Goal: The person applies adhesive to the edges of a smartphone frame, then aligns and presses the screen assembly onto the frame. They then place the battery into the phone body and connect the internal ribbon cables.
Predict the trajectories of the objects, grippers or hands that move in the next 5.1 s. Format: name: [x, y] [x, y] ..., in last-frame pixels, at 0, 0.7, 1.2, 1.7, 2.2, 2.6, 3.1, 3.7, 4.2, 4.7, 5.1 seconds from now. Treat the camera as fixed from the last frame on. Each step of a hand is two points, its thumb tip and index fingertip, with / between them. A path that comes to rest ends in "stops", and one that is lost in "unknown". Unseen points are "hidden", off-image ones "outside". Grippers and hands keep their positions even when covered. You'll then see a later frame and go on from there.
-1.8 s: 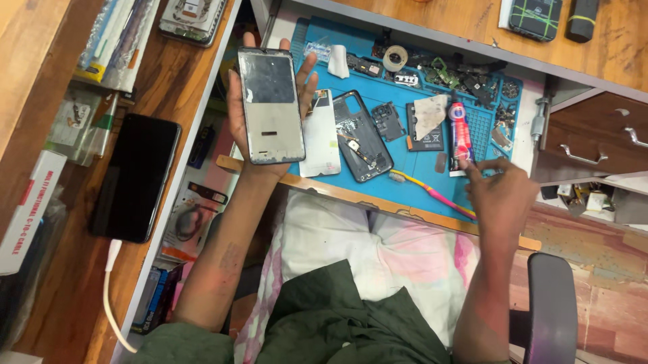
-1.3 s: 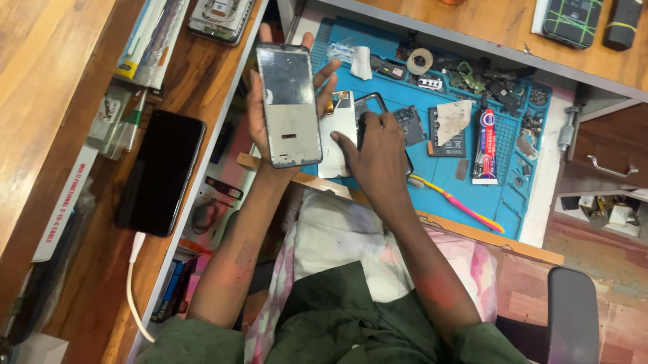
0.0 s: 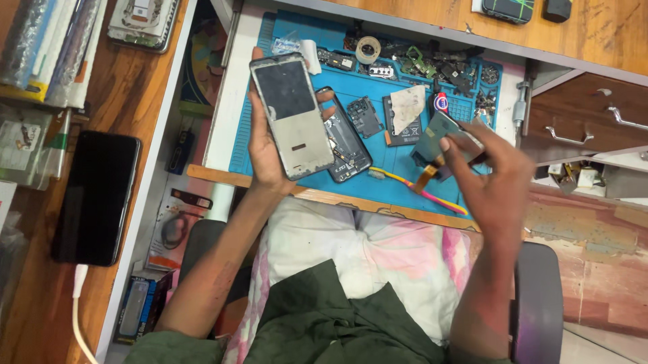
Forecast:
phone frame with motherboard: [292, 116] [312, 122] [332, 137] [326, 136] [328, 137] [329, 137] [323, 131] [326, 133] [338, 146] [343, 151] [339, 146]
phone screen with orange ribbon cable: [447, 145] [486, 132] [459, 135] [439, 137] [433, 139] [426, 140] [394, 144] [373, 154] [356, 150] [352, 148] [354, 140]
left hand: [245, 97]/[257, 52] [285, 115]/[276, 63] [317, 151]/[322, 80] [311, 147]/[318, 81] [314, 145]/[319, 78] [317, 141]/[319, 77] [308, 135]/[308, 75] [313, 140]/[304, 74] [333, 145]/[321, 84] [338, 141]/[330, 88] [334, 134]/[324, 86]
right hand: [447, 141]/[461, 132] [528, 131]/[468, 120] [478, 158]/[447, 107] [441, 169]/[460, 110] [433, 164]/[461, 116] [419, 166]/[457, 120] [377, 162]/[417, 105] [358, 182]/[392, 116] [352, 169]/[364, 112] [346, 158]/[354, 110] [346, 152]/[356, 107]

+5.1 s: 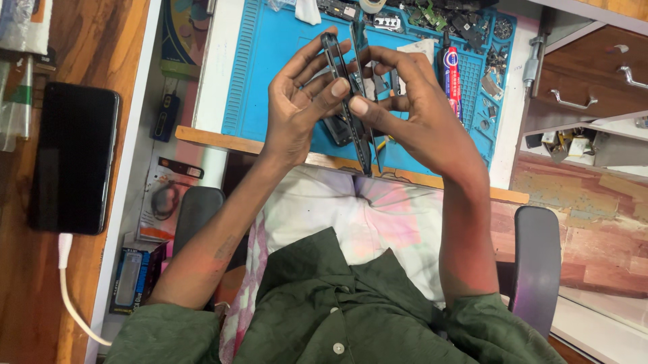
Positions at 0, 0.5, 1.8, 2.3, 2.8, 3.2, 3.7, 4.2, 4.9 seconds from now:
phone frame with motherboard: [345, 103] [345, 103] [345, 101] [346, 103] [350, 107] [343, 100] [352, 78] stops
phone screen with orange ribbon cable: [366, 93] [362, 97] [360, 97] [356, 99] [357, 107] [348, 98] [354, 75] stops
left hand: [343, 87]/[330, 33] [342, 91]/[330, 32] [342, 90]/[329, 28] [347, 94]/[335, 32] [354, 111]/[338, 40] [352, 115]/[339, 30] [317, 63]/[315, 11] [318, 62]/[309, 4] [324, 63]/[315, 17]
right hand: [356, 107]/[366, 57] [353, 107]/[362, 56] [348, 111]/[360, 54] [342, 116]/[352, 56] [344, 133]/[355, 61] [338, 140]/[357, 54] [363, 126]/[423, 40] [413, 98]/[403, 98] [416, 94]/[408, 122]

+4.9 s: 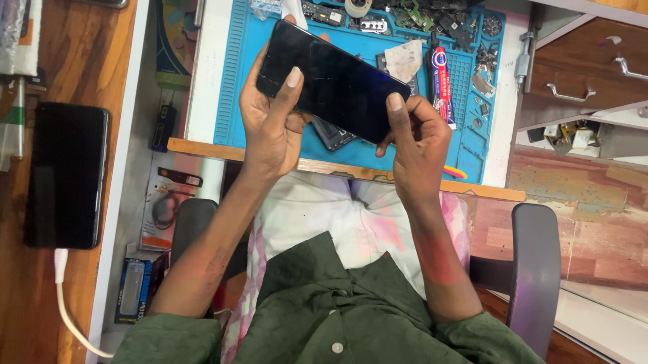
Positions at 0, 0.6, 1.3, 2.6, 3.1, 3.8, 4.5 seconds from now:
phone frame with motherboard: [332, 84] [334, 86] [344, 87] [289, 92] [301, 93] [302, 94] [297, 93]
left hand: [298, 72]/[288, 27] [298, 70]/[296, 38] [284, 71]/[301, 39] [252, 71]/[281, 29] [326, 127]/[291, 39] [330, 108]/[279, 36] [327, 104]/[280, 41]
right hand: [394, 97]/[389, 125] [386, 107]/[375, 102] [394, 105]/[377, 95] [351, 143]/[347, 127] [358, 142]/[354, 122] [360, 142]/[359, 135] [353, 145]/[359, 121]

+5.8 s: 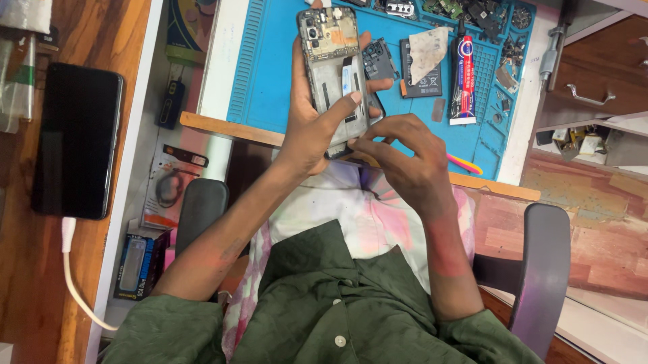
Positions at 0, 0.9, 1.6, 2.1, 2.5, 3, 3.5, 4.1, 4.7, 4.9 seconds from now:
phone frame with motherboard: [335, 82] [321, 77] [321, 78] [324, 78] [319, 76] [324, 77] [332, 72] [353, 73] [347, 67] [346, 66]
left hand: [359, 97]/[318, 20] [353, 87]/[314, 25] [355, 87]/[302, 21] [355, 92]/[299, 22] [354, 90]/[294, 21] [356, 92]/[299, 25] [370, 97]/[323, 31] [382, 132]/[356, 62] [385, 137]/[352, 51] [385, 138]/[350, 50]
right hand: [365, 150]/[356, 138] [370, 136]/[358, 121] [375, 129]/[360, 117] [371, 131]/[358, 122] [376, 130]/[360, 112] [374, 130]/[360, 121] [382, 123]/[387, 90] [404, 122]/[408, 82] [403, 122]/[407, 85] [405, 122]/[407, 89]

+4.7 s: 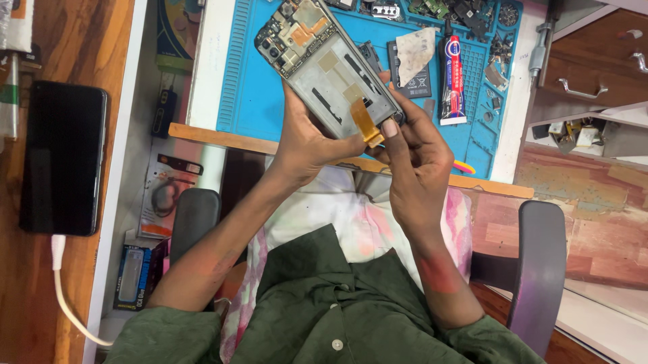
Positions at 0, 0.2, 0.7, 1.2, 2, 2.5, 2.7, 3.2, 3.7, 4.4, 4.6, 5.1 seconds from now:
phone frame with motherboard: [328, 71] [327, 69] [325, 67] [328, 71] [348, 98] [368, 122] [371, 125] [372, 125] [370, 125] [252, 53] [249, 54] [256, 54]
left hand: [369, 138]/[333, 55] [369, 139]/[331, 54] [368, 134]/[327, 52] [374, 142]/[335, 66] [366, 117]/[357, 78] [378, 134]/[370, 79] [379, 135]/[367, 75] [378, 134]/[367, 76] [382, 141]/[364, 72] [266, 41]/[244, 11] [262, 40]/[243, 13] [269, 41]/[259, 22]
right hand: [387, 122]/[390, 86] [389, 122]/[390, 89] [389, 123]/[391, 86] [393, 125]/[395, 98] [398, 113]/[422, 74] [388, 107]/[411, 55] [389, 102]/[393, 66] [387, 106]/[395, 69] [385, 107]/[395, 68] [389, 87]/[389, 66] [424, 80]/[419, 55] [389, 86]/[433, 49]

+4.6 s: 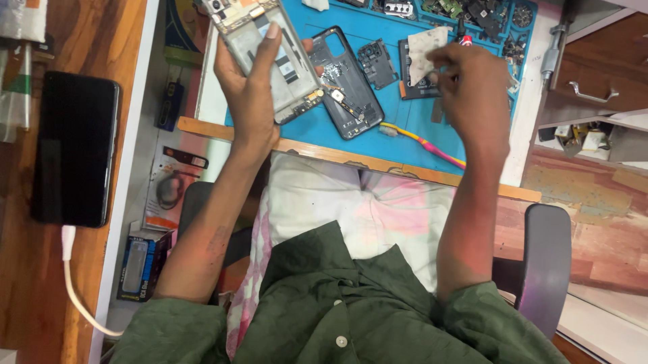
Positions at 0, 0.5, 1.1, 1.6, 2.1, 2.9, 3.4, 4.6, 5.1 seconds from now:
phone frame with motherboard: [261, 48] [268, 48] [309, 72] [333, 79] [349, 79] [357, 86] [373, 99] [370, 101] [371, 107]
black phone battery: [417, 73] [416, 70] [476, 134] [436, 87] [355, 100] [360, 105] [370, 118] [367, 119] [368, 125]
stained white paper scrap: [425, 51] [431, 39] [464, 101] [472, 109] stops
left hand: [276, 34]/[257, 5] [283, 35]/[273, 15] [311, 48]/[321, 41] [310, 71]/[321, 38] [299, 57]/[351, 45] [359, 91]/[361, 59] [374, 106]/[374, 63] stops
right hand: [435, 80]/[430, 54] [398, 85]/[444, 48] [484, 127]/[516, 107] [455, 89]/[464, 72] [369, 97]/[374, 84] [371, 105]/[393, 89] [403, 76]/[397, 54] [391, 80]/[389, 62] [389, 82]/[390, 65]

